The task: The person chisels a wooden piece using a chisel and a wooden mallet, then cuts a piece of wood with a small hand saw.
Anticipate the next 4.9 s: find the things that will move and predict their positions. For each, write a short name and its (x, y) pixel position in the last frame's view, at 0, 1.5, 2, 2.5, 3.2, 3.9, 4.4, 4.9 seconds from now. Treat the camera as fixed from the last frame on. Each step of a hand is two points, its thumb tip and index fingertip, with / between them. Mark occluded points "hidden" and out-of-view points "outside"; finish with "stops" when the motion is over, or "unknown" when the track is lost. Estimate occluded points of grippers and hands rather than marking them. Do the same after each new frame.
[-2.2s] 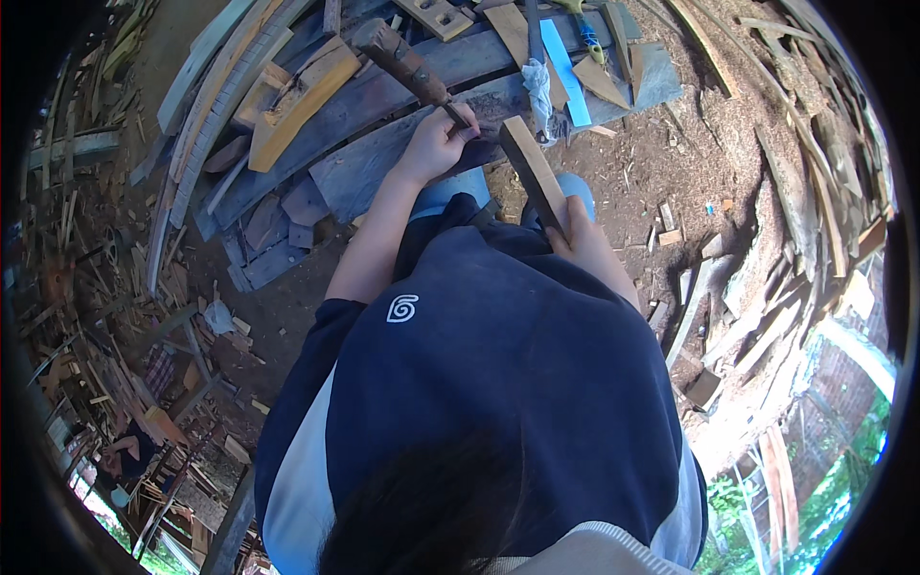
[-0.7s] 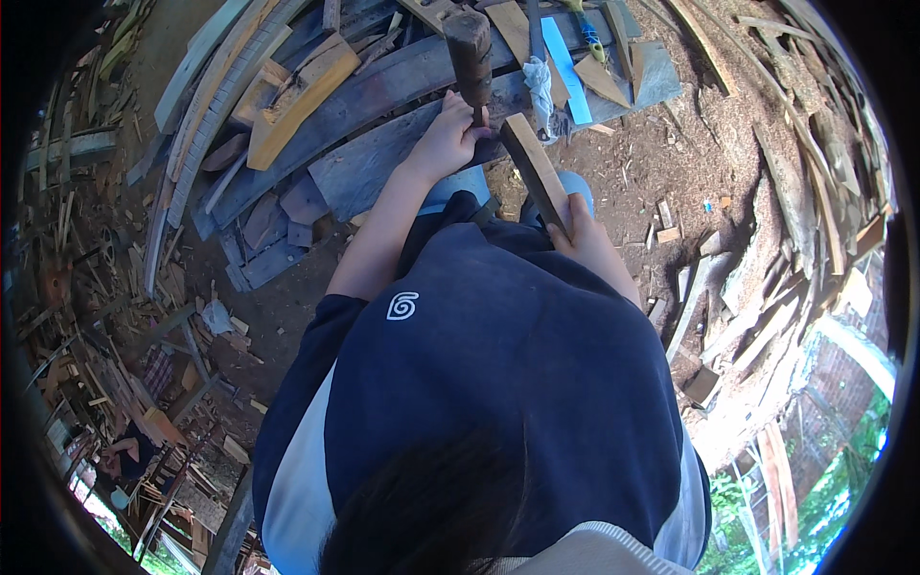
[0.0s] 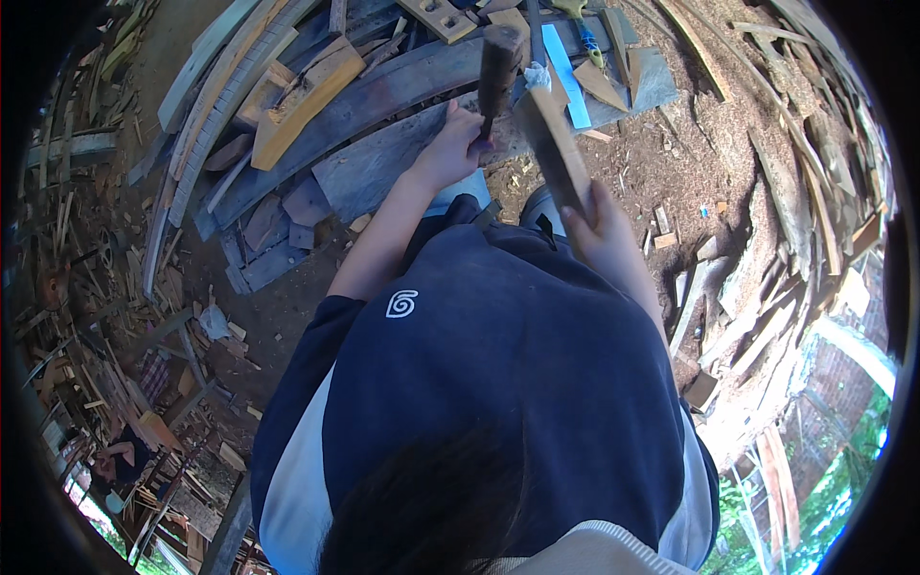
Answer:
wooden-handled chisel: (493, 86) (495, 115) (504, 107) (498, 116) (485, 100) (498, 112) (495, 134) (509, 129)
wooden block mallet: (555, 151) (528, 70) (528, 54) (518, 72) (590, 20) (599, 14) (489, 94) (524, 79)
right hand: (568, 211)/(582, 194) (583, 180)/(601, 121) (594, 155)/(611, 108) (591, 180)/(604, 126) (645, 108)/(653, 35) (636, 101)/(635, 49) (589, 193)/(593, 148) (610, 178)/(624, 133)

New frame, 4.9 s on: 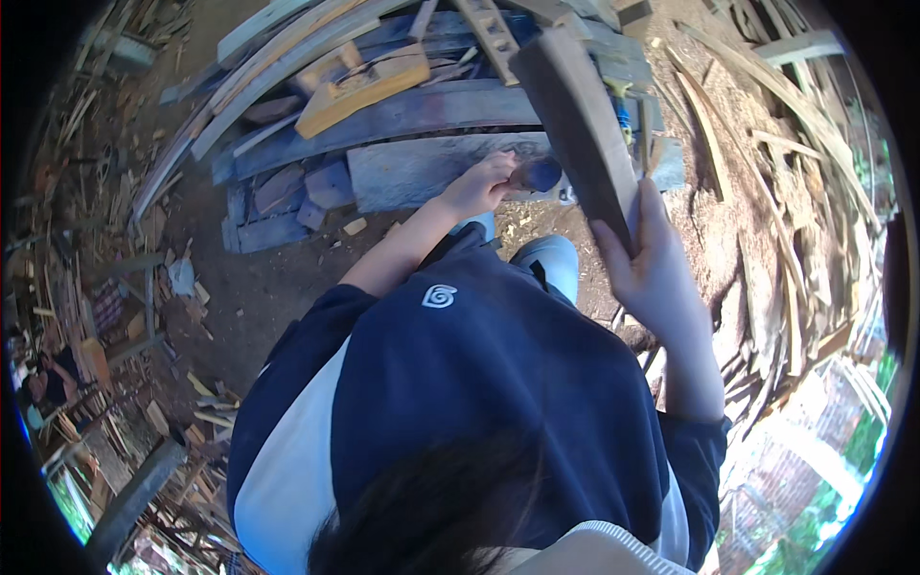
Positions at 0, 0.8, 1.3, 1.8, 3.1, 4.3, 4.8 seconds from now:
wooden-handled chisel: (532, 175) (555, 174) (562, 164) (544, 157) (511, 214) (473, 52) (474, 38)
wooden block mallet: (579, 132) (824, 282) (827, 288) (591, 115) (597, 189) (605, 207) (608, 209)
left hand: (514, 187)/(516, 178) (519, 187)/(521, 178) (524, 181)/(523, 172) (516, 181)/(515, 177) (504, 175)/(515, 176) (481, 80)/(486, 78) (496, 59)/(493, 43)
right hand: (624, 225)/(643, 192) (661, 217)/(693, 190) (709, 241)/(717, 198) (638, 197)/(664, 174) (595, 191)/(586, 180) (601, 214)/(599, 206) (607, 217)/(599, 205)

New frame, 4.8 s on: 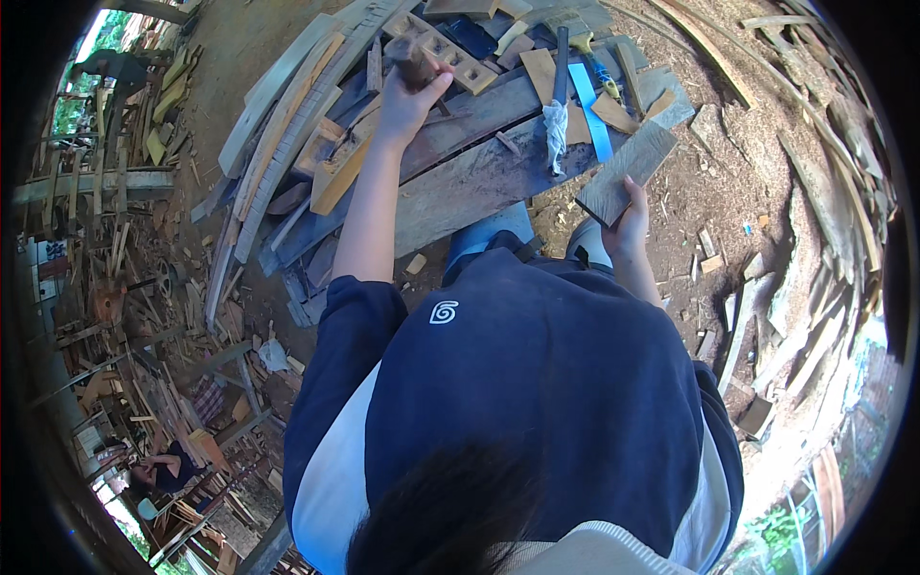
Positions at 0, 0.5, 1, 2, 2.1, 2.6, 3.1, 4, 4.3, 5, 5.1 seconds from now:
wooden-handled chisel: (417, 69) (476, 110) (477, 92) (477, 89) (478, 86) (472, 86) (432, 142) (451, 130) (458, 134) (445, 138) (445, 138)
wooden block mallet: (627, 171) (640, 170) (586, 111) (480, 66) (486, 64) (559, 37) (583, 131) (574, 189) stops
left hand: (446, 78)/(436, 65) (514, 108)/(499, 107) (513, 93)/(501, 96) (518, 87)/(506, 77) (518, 82)/(507, 76) (508, 88)/(499, 88) (439, 115)/(425, 119) (484, 116)/(469, 116) (491, 130)/(477, 125) (448, 121)/(447, 120) (448, 122)/(449, 120)
right hand: (628, 180)/(618, 170) (629, 192)/(630, 171) (614, 192)/(619, 123) (543, 126)/(547, 82) (542, 123)/(546, 79) (540, 67)/(526, 11) (584, 176)/(597, 143) (577, 230)/(588, 213) stops

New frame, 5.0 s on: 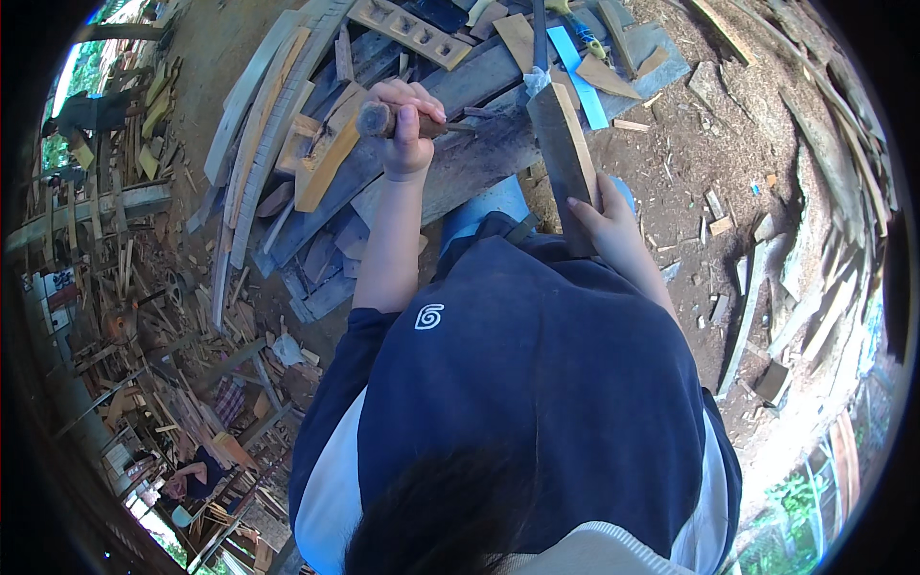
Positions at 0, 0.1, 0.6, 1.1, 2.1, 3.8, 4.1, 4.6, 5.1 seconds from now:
wooden-handled chisel: (410, 124) (409, 123) (407, 123) (410, 126) (444, 102) (455, 97) (454, 86) (390, 164) (408, 143)
wooden block mallet: (566, 162) (564, 163) (563, 165) (563, 166) (470, 97) (431, 75) (558, 42) (595, 105) (547, 150)
left hand: (409, 105)/(410, 104) (409, 106)/(412, 103) (428, 116)/(427, 110) (434, 120)/(435, 115) (479, 107)/(474, 77) (497, 93)/(481, 100) (485, 92)/(471, 98) (423, 149)/(418, 150) (443, 127)/(437, 132)
right hand: (570, 200)/(581, 184) (570, 200)/(580, 184) (569, 198)/(578, 181) (570, 199)/(578, 183) (567, 159)/(559, 96) (537, 96)/(446, 34) (521, 14)/outside (619, 168)/(637, 99) (569, 214)/(584, 150)

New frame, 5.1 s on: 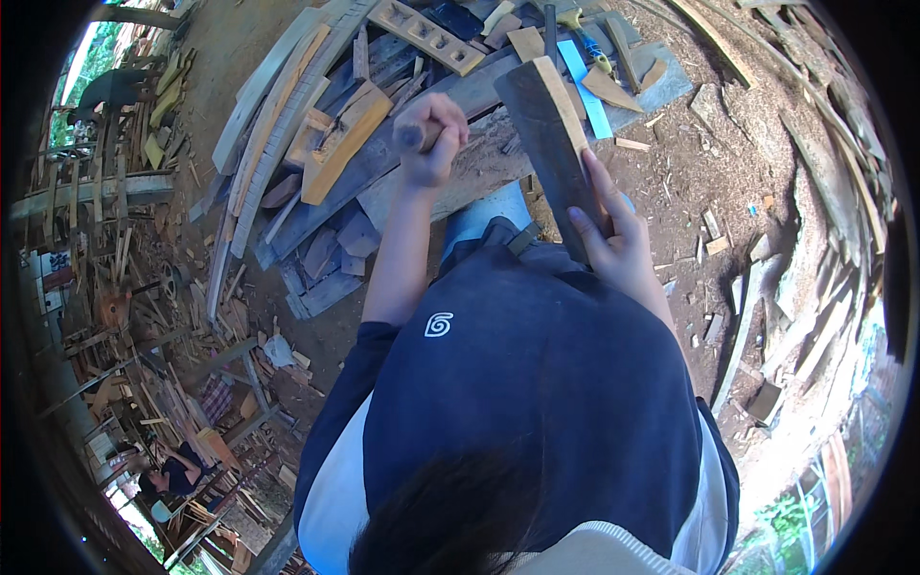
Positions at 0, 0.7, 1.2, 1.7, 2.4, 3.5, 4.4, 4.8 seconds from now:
wooden-handled chisel: (421, 137) (463, 78) (477, 68) (484, 76) (385, 122) (436, 76) (350, 148) (375, 144)
wooden block mallet: (553, 151) (580, 158) (624, 95) (500, 54) (569, 174) (547, 121) (597, 178) (565, 185)
left hand: (456, 124)/(450, 129) (485, 82)/(482, 89) (497, 79)/(492, 85) (522, 79)/(518, 63) (389, 106)/(387, 109) (456, 79)/(456, 87) (340, 134)/(334, 139) (390, 125)/(389, 130)
right hand: (572, 214)/(588, 153) (593, 212)/(612, 156) (634, 153)/(674, 82) (561, 135)/(510, 56) (583, 213)/(591, 158) (577, 177)/(576, 114) (610, 212)/(613, 159) (585, 220)/(584, 170)

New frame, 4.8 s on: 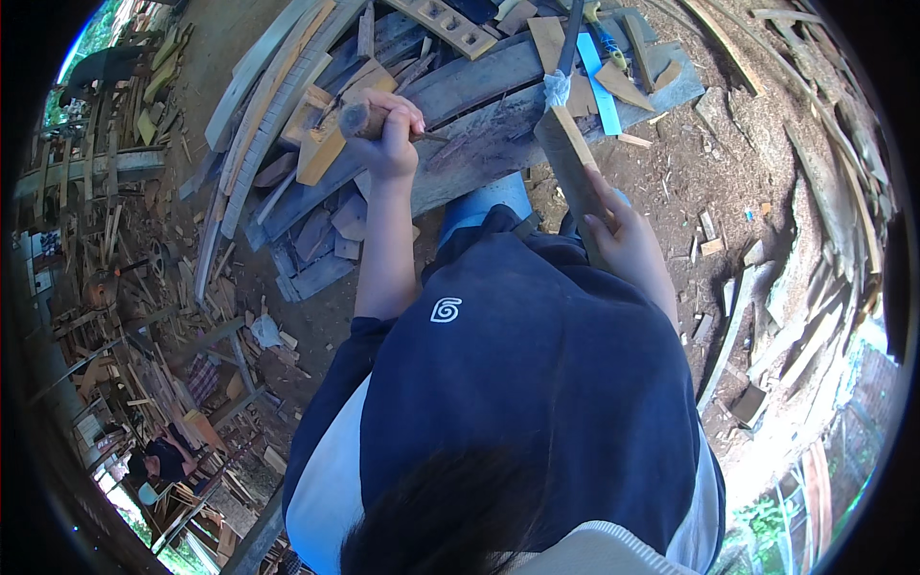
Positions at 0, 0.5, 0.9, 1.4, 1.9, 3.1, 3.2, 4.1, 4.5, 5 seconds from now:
wooden-handled chisel: (381, 125) (390, 109) (413, 88) (395, 94) (398, 97) (387, 123) (393, 124) (438, 112) (437, 107) (423, 114)
wooden block mallet: (575, 180) (567, 157) (525, 47) (356, 19) (347, 68) (468, 52) (456, 55) (441, 40) (354, 98) (405, 58)
left hand: (399, 106)/(397, 112) (420, 96)/(420, 105) (442, 82)/(439, 88) (425, 82)/(426, 96) (428, 79)/(425, 81) (420, 113)/(417, 123) (425, 115)/(422, 125) (463, 111)/(455, 108) (458, 85)/(446, 89) (447, 107)/(440, 106)
right hand: (593, 217)/(596, 166) (587, 206)/(588, 150) (525, 86)/outside (427, 59)/(318, 31) (433, 102)/(388, 61) (512, 60)/outside (504, 73)/outside (453, 79)/(353, 70) (477, 120)/(341, 93) (415, 42)/outside

